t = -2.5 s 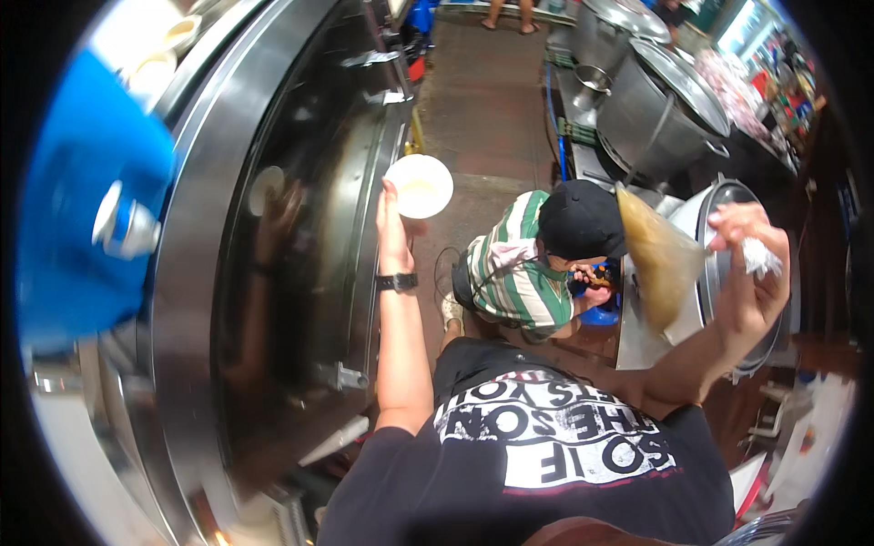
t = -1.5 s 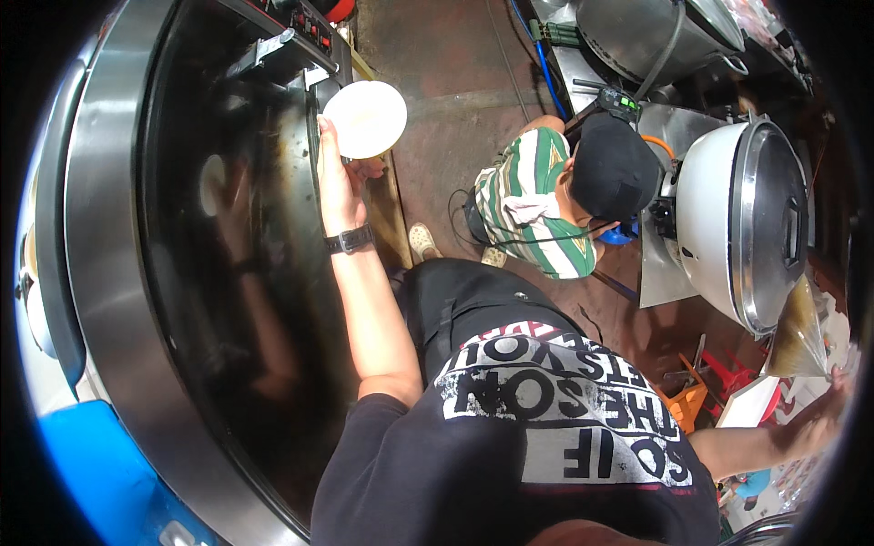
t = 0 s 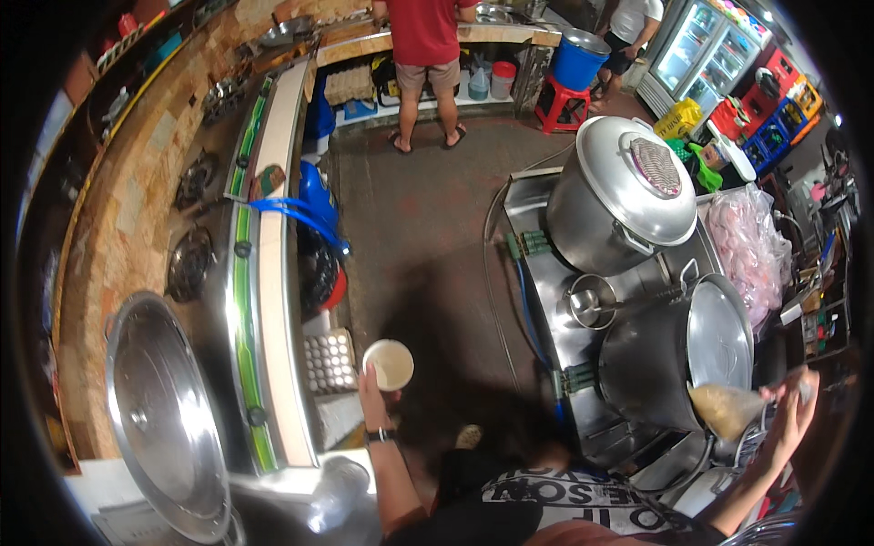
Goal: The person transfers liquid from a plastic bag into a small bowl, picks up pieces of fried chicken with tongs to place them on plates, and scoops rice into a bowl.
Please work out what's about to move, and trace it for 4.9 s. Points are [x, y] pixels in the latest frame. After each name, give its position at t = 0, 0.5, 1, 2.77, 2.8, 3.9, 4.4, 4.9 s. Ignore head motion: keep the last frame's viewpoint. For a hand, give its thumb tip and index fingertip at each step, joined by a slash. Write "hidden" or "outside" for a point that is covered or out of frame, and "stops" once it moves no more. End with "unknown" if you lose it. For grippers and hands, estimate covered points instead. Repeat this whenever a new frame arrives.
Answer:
small white paper bowl: [388, 366] [382, 272] [383, 124] [326, 39] [328, 38] [326, 21] stops
clear plastic bag of broth: [727, 409] [579, 175] [512, 42] [343, 13] [340, 10] [343, 6] [348, 17] [349, 26]
left hand: [366, 365]/[379, 365] [359, 269]/[380, 280] [366, 117]/[379, 132] [317, 40]/[322, 52] [319, 38]/[324, 51] [335, 10]/[335, 11] [343, 11]/[342, 13] [346, 19]/[345, 22]
right hand: [795, 386]/[795, 379] [619, 146]/[616, 143] [536, 39]/[533, 38] [355, 1]/[354, 4] outside/[351, 2] outside [344, 17]/[348, 17] [351, 25]/[354, 26]

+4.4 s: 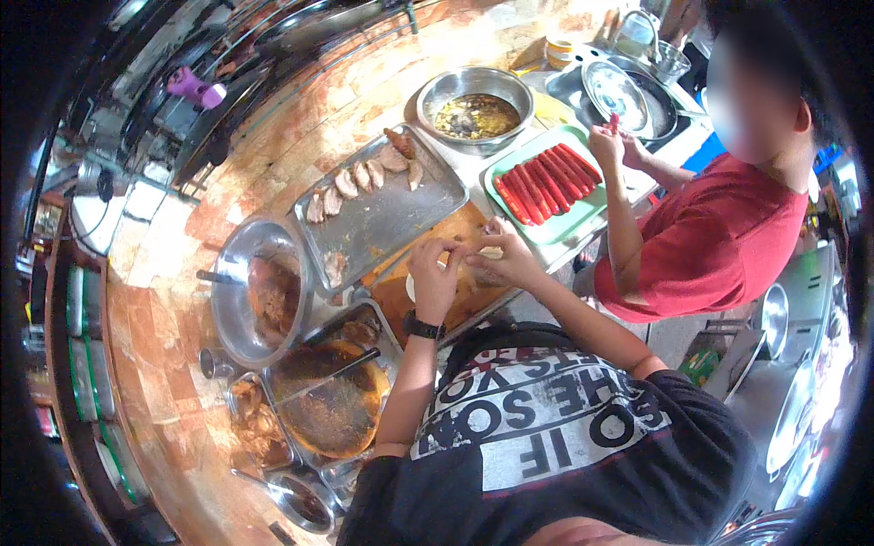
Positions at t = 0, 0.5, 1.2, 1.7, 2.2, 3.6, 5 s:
clear plastic bag of broth: [486, 266] [483, 271] [486, 263] [493, 266] [500, 274] hidden [555, 287]
left hand: [463, 249]/[457, 250] [471, 258]/[465, 258] [464, 252]/[462, 251] [478, 252]/[471, 250] [493, 269]/[480, 265] [535, 293]/[526, 287] [536, 280]/[535, 272]
right hand: [470, 263]/[472, 250] [478, 259]/[481, 252] [481, 254]/[481, 243] [487, 253]/[487, 246] [493, 273]/[485, 264] [597, 304]/[595, 302] [561, 276]/[561, 269]

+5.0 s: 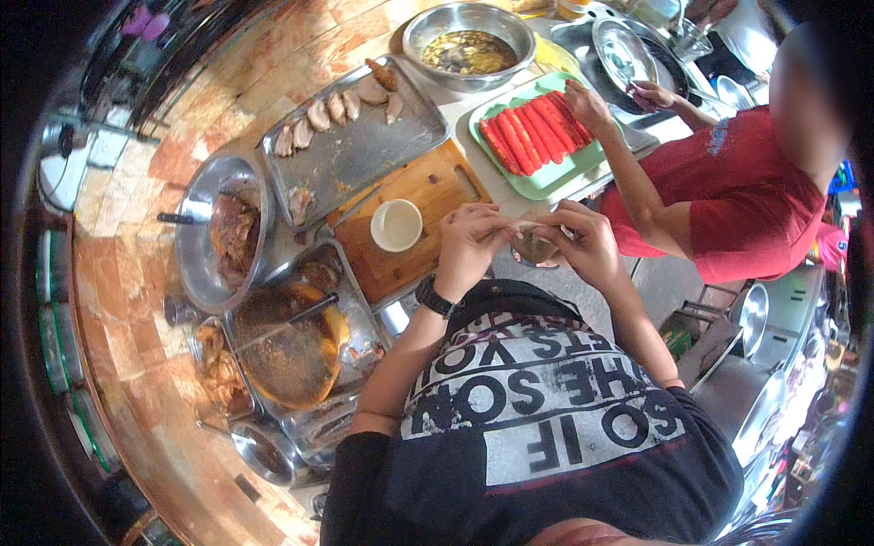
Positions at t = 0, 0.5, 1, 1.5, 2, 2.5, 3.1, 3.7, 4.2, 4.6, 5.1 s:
clear plastic bag of broth: [534, 244] [483, 247] [467, 231] [466, 216] [463, 216] [462, 213] [454, 215] [437, 215] [430, 215] [432, 212] [426, 213]
left hand: [514, 233]/[513, 224] [476, 269]/[474, 246] [484, 243]/[485, 233] [495, 227]/[503, 222] [503, 227]/[510, 225] [509, 222]/[518, 219] [497, 222]/[507, 221] [472, 225]/[483, 222] [469, 221]/[480, 219] [474, 222]/[485, 220] [468, 218]/[478, 216]
right hand: [542, 232]/[544, 225] [478, 238]/[480, 231] [450, 223]/[454, 214] [438, 210]/[440, 198] [421, 212]/[425, 200] [422, 210]/[421, 200] [415, 210]/[411, 198] [405, 207]/[402, 194] [402, 207]/[397, 200] [399, 203]/[392, 198] [393, 210]/[384, 202]

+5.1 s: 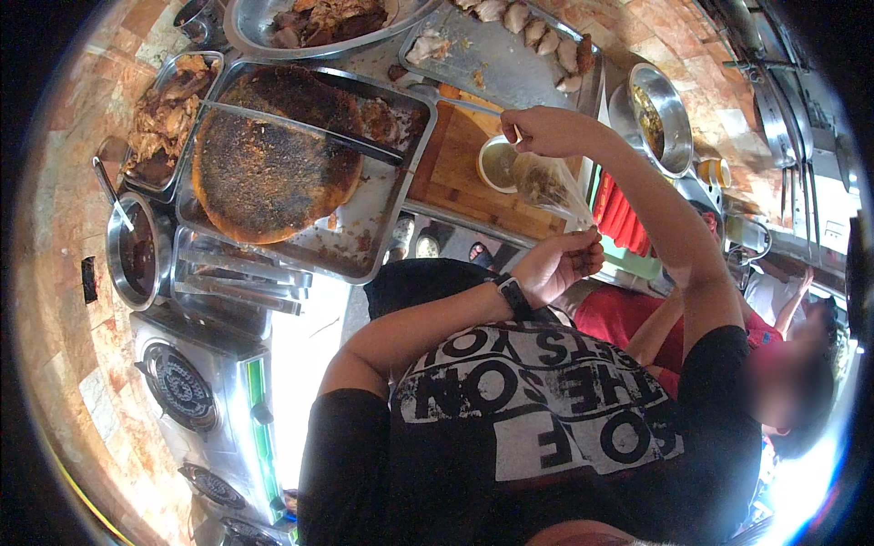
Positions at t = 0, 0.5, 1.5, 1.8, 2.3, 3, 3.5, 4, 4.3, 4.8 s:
clear plastic bag of broth: [550, 187] [548, 182] [551, 181] [550, 181] [548, 181] [548, 183] [551, 185] [547, 190] [547, 195] [582, 189]
left hand: [586, 232]/[592, 238] [589, 225]/[596, 232] [601, 229]/[608, 233] [600, 228]/[606, 233] [596, 225]/[602, 233] [595, 228]/[600, 236] [597, 232]/[602, 239] [572, 232]/[576, 238] [560, 233]/[560, 241] [533, 236]/[535, 233]
right hand: [519, 150]/[516, 136] [518, 149]/[512, 130] [525, 149]/[515, 134] [526, 151]/[516, 136] [521, 161]/[518, 140] [528, 164]/[527, 147] [532, 162]/[530, 151] [538, 164]/[544, 159] [554, 171]/[561, 167] [614, 174]/[612, 173]

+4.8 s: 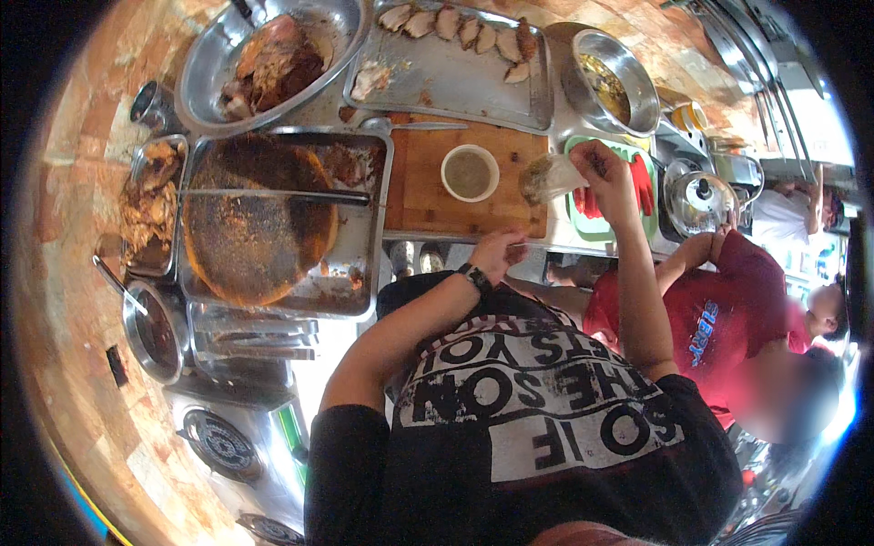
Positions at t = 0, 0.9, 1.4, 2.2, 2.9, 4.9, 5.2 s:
small white paper bowl: [470, 173] [467, 174] [466, 174] [509, 176] [589, 407] outside outside
clear plastic bag of broth: [549, 179] [564, 118] [559, 126] hidden hidden hidden hidden
left hand: [518, 234]/[520, 230] [444, 194]/[424, 170] [452, 193]/[427, 173] [500, 207]/[507, 143] [557, 394]/[610, 400] outside outside
right hand: [576, 155]/[575, 155] [587, 108]/[593, 111] [563, 122]/[564, 118] [513, 311]/[513, 295] [468, 381]/[459, 382] outside outside

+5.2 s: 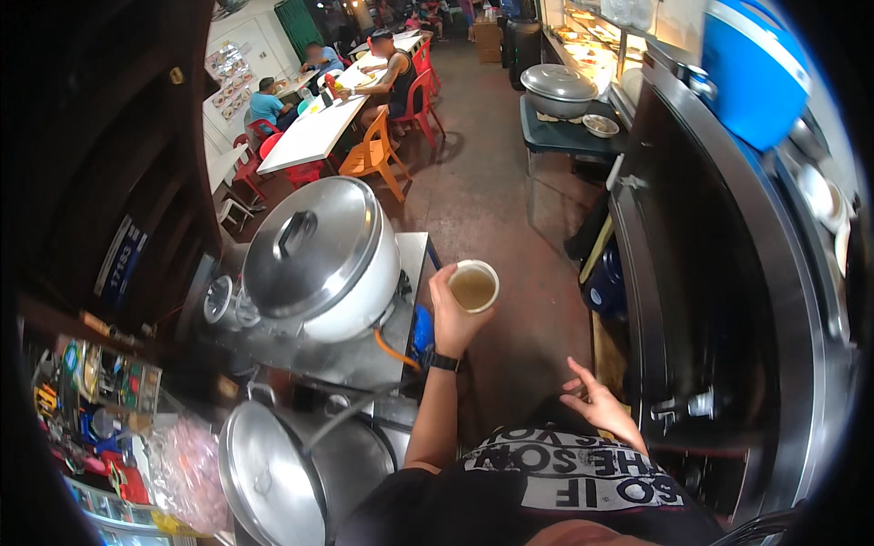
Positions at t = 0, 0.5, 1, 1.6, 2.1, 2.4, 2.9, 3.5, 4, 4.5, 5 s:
small white paper bowl: [472, 287] [419, 145] [389, 101] [376, 82] [365, 81] [359, 83] [359, 74] [359, 74] hidden hidden hidden
left hand: [493, 303]/[454, 266] [435, 138]/[406, 124] [401, 95]/[382, 87] [385, 76]/[368, 72] [372, 77]/[356, 73] [366, 81]/[350, 76] [372, 95]/[360, 97] [468, 89]/[468, 92] [503, 63]/[505, 64] [512, 47]/[515, 47] [505, 49]/[505, 51]
right hand: [564, 403]/[573, 360] [545, 182]/[546, 162] [490, 110]/[489, 96] [480, 93]/[479, 87] [448, 84]/[447, 80] [438, 80]/[438, 77] [458, 85]/[464, 81] [502, 103]/[502, 108] [525, 67]/[528, 71] [532, 47]/[536, 50] [526, 43]/[526, 43]

